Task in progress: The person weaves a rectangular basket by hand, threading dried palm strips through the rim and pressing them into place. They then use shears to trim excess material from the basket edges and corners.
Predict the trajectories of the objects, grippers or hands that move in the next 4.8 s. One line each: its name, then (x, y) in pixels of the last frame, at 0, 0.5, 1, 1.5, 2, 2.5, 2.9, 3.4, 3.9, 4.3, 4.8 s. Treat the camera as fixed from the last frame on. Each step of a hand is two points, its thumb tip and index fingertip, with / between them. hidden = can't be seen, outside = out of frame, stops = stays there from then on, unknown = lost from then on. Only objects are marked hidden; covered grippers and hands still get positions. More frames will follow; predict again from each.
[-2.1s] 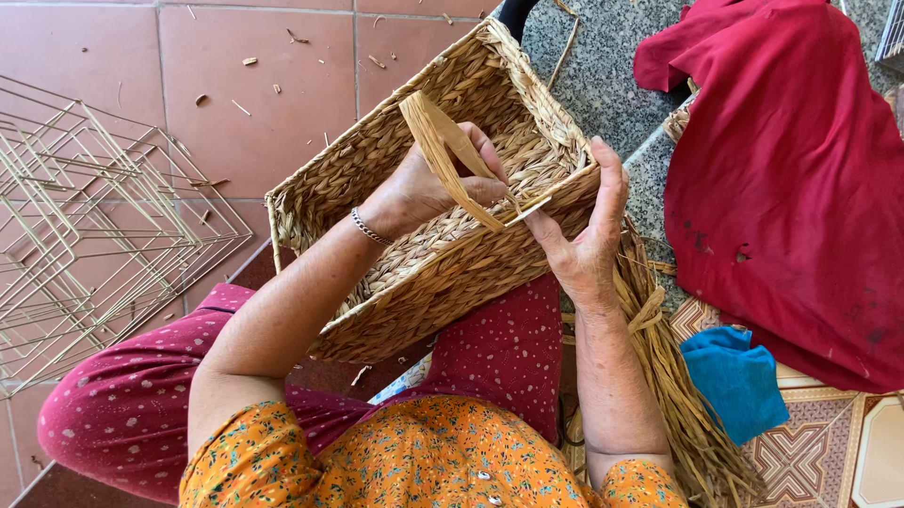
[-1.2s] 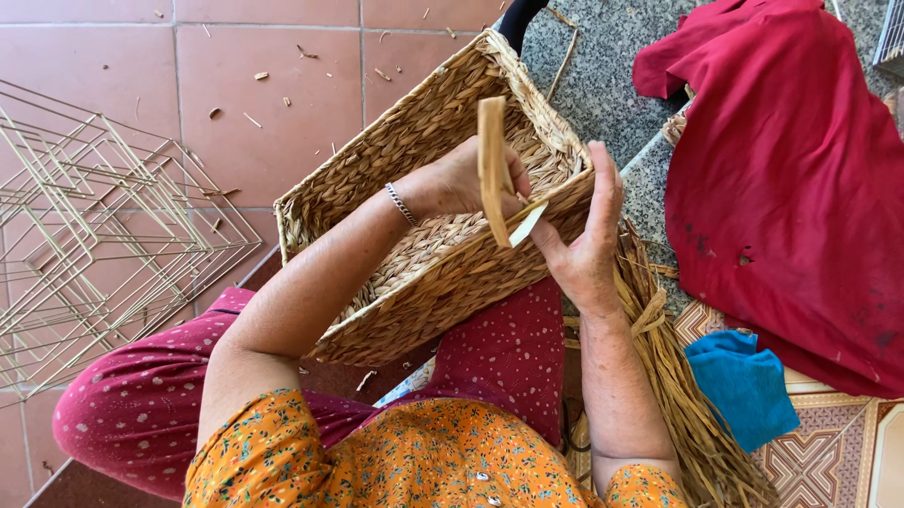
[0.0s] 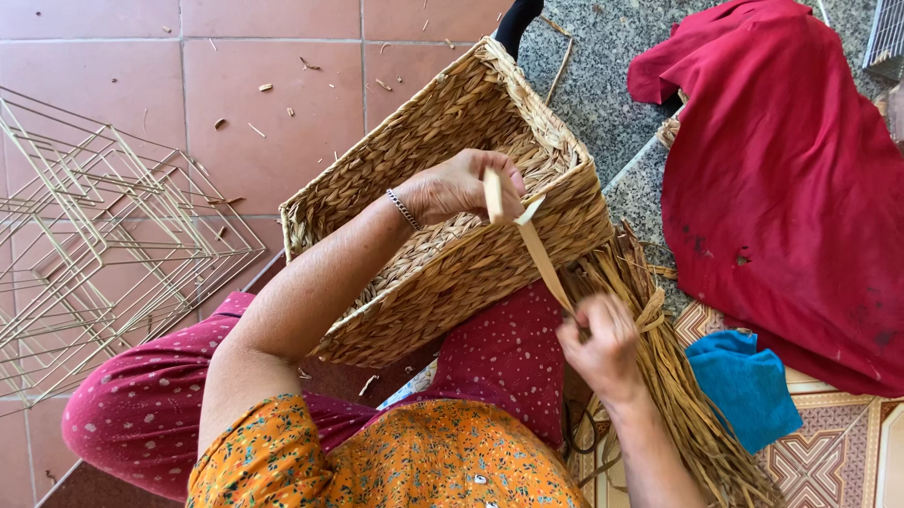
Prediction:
flat dried palm strip: (534, 243) (543, 271) (530, 245) (528, 312) (434, 226) (427, 113) (415, 118) (407, 110) (421, 104) (464, 93) (449, 107)
left hand: (517, 210)/(517, 193) (514, 199)/(517, 192) (505, 207)/(513, 189) (517, 210)/(516, 198) (489, 166)/(493, 182) (398, 64)/(390, 50) (372, 106)/(360, 50) (467, 169)/(476, 175) (503, 213)/(499, 196) stops
right hand: (583, 318)/(582, 324) (578, 345)/(590, 331) (522, 243)/(528, 259) (517, 266)/(520, 280) (542, 180)/(593, 126) (519, 217)/(611, 146) (509, 223)/(610, 152) (509, 221)/(613, 156) (505, 219)/(610, 154) (507, 222)/(611, 155) (503, 229)/(525, 221)

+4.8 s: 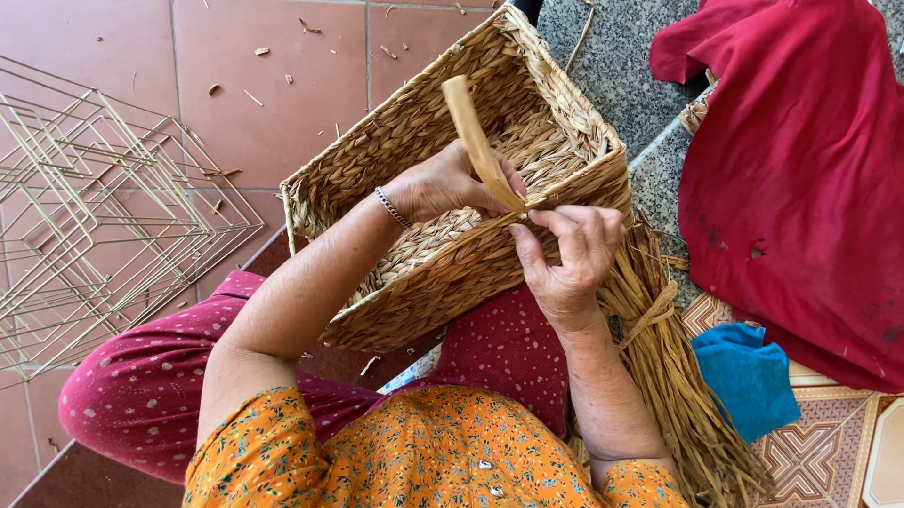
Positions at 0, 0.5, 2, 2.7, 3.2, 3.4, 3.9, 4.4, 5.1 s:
flat dried palm strip: (458, 93) (474, 159) (547, 312) (526, 317) (435, 104) (426, 83) (445, 95) (457, 114) (454, 98)
left hand: (511, 208)/(515, 192) (523, 201)/(521, 195) (507, 216)/(519, 191) (529, 203)/(516, 190) (483, 124)/(483, 136) (450, 77)/(445, 72) (406, 17)/(407, 28) (400, 61)/(395, 76) (502, 199)/(500, 179)
right hand: (511, 225)/(535, 218) (557, 257)/(560, 266) (525, 253)/(539, 271) (546, 276)/(526, 282) (538, 196)/(625, 126) (515, 213)/(634, 144) (517, 219)/(633, 155) stops

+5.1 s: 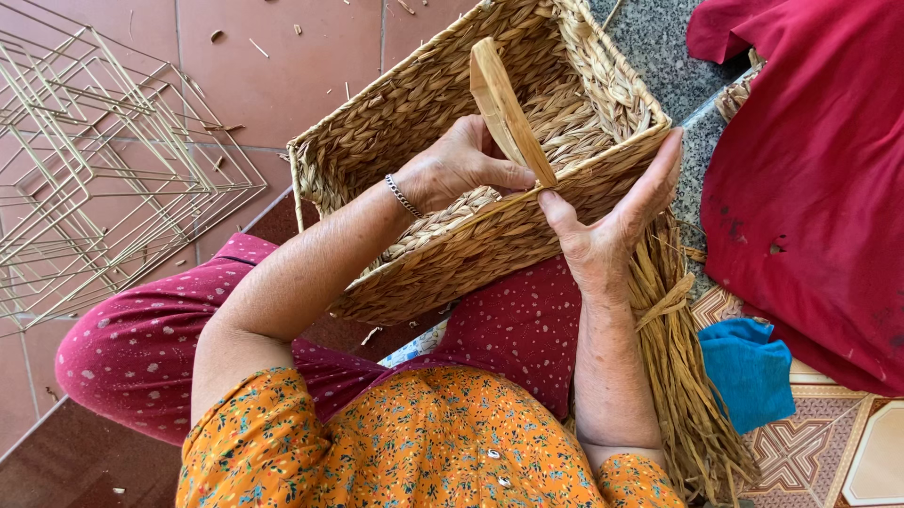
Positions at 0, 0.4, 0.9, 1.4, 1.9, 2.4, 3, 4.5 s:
flat dried palm strip: (487, 59) (560, 44) (520, 62) (557, 251) (554, 253) (526, 275) (471, 237) (469, 102)
left hand: (528, 175)/(527, 154) (540, 185)/(542, 159) (529, 172)/(535, 153) (529, 177)/(541, 158) (544, 174)/(537, 170) (528, 191)/(530, 168) (506, 157)/(518, 153) (509, 172)/(510, 145)
right hand: (543, 196)/(677, 143) (538, 197)/(674, 142) (535, 198)/(547, 203) (592, 336)/(599, 337) (563, 243)/(562, 223) (520, 238)/(525, 247) (555, 171)/(599, 125) (517, 182)/(609, 112)

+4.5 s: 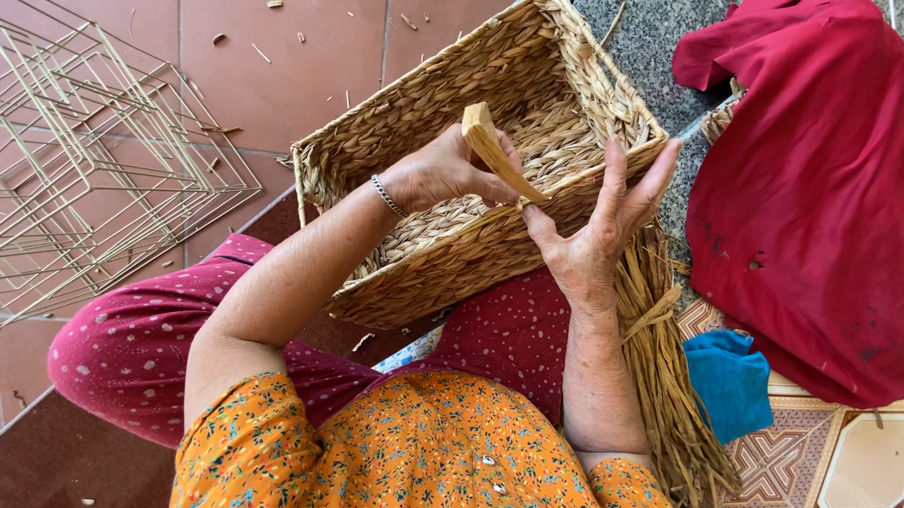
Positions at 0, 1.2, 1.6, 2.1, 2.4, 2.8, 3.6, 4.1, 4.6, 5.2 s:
flat dried palm strip: (477, 121) (488, 133) (486, 138) (537, 272) (533, 266) (521, 283) (509, 272) (458, 127) (455, 116) (453, 121)
left hand: (513, 192)/(515, 166) (516, 204)/(533, 181) (527, 195)/(532, 183) (521, 206)/(538, 188) (516, 207)/(528, 182) (517, 193)/(505, 181) (509, 215)/(524, 174) (477, 128)/(488, 140) (429, 114)/(433, 67) (487, 166)/(497, 154)
right hand: (520, 203)/(615, 143) (525, 217)/(562, 205) (527, 218)/(537, 225) (565, 362)/(567, 365) (543, 304)/(555, 273) (513, 238)/(521, 260) (500, 260)/(521, 284) (529, 185)/(543, 153) (529, 211)/(515, 194) (528, 219)/(522, 202)

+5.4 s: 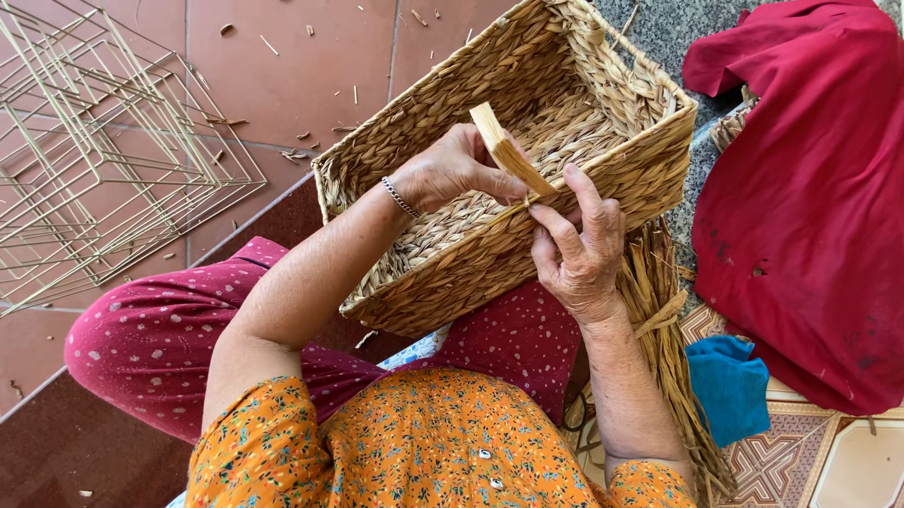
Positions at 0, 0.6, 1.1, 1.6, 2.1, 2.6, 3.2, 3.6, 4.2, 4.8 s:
rectangular woven basket: (503, 167) (509, 166) (505, 165) (503, 164) (503, 162) (507, 158) (502, 154) (496, 161) (484, 169) (489, 162)
flat dried palm strip: (486, 121) (486, 125) (495, 129) (492, 127) (541, 223) (555, 244) (541, 264) (518, 284) (488, 94) (461, 115)
left hand: (518, 187)/(526, 166) (518, 179)/(522, 166) (526, 203)/(528, 180) (522, 195)/(531, 182) (525, 194)/(531, 177) (524, 191)/(528, 169) (522, 196)/(526, 181) (530, 201)/(523, 186) (503, 115)/(503, 128) (430, 82)/(429, 75)
right hand: (543, 223)/(536, 208) (544, 225)/(538, 212) (544, 224)/(541, 213) (525, 208)/(543, 204) (589, 280)/(592, 286) (561, 283)/(579, 251) (534, 254)/(539, 271) (539, 259)/(532, 271) (529, 206)/(536, 194) (543, 219)/(517, 202)

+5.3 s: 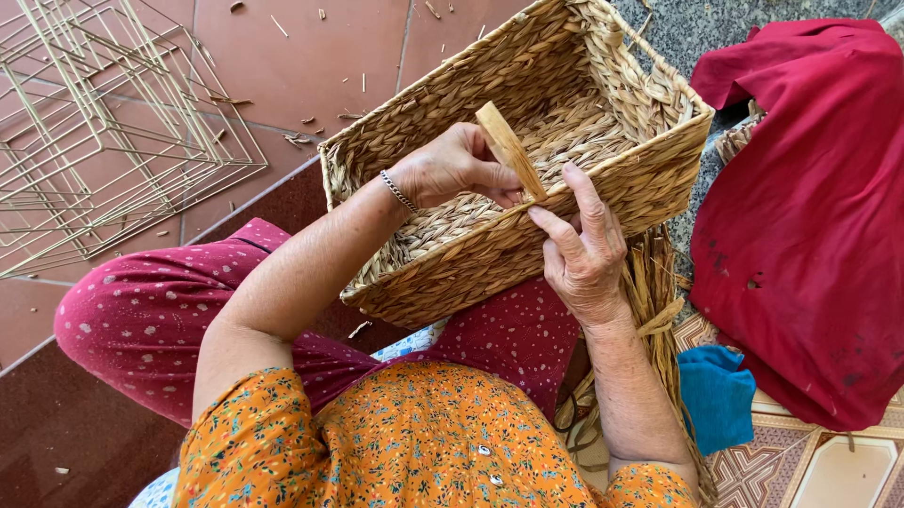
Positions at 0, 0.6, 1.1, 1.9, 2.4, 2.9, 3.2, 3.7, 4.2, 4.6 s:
flat dried palm strip: (492, 119) (496, 119) (507, 118) (512, 119) (502, 127) (510, 126) (522, 130) (530, 128) (540, 258) (547, 277)
left hand: (516, 171)/(522, 170) (522, 190)/(530, 179) (523, 193)/(531, 185) (522, 194)/(532, 179) (518, 192)/(526, 182) (526, 193)/(535, 180) (534, 197)/(539, 181) (529, 182)/(537, 171) (522, 201)/(539, 184) (545, 209)/(537, 193)
right hand: (557, 226)/(536, 211) (561, 228)/(540, 208) (563, 230)/(543, 207) (562, 229)/(542, 207) (561, 231)/(543, 208) (563, 231)/(547, 212) (565, 231)/(551, 211) (536, 207)/(550, 212) (554, 332)/(562, 337) (547, 268)/(545, 253)

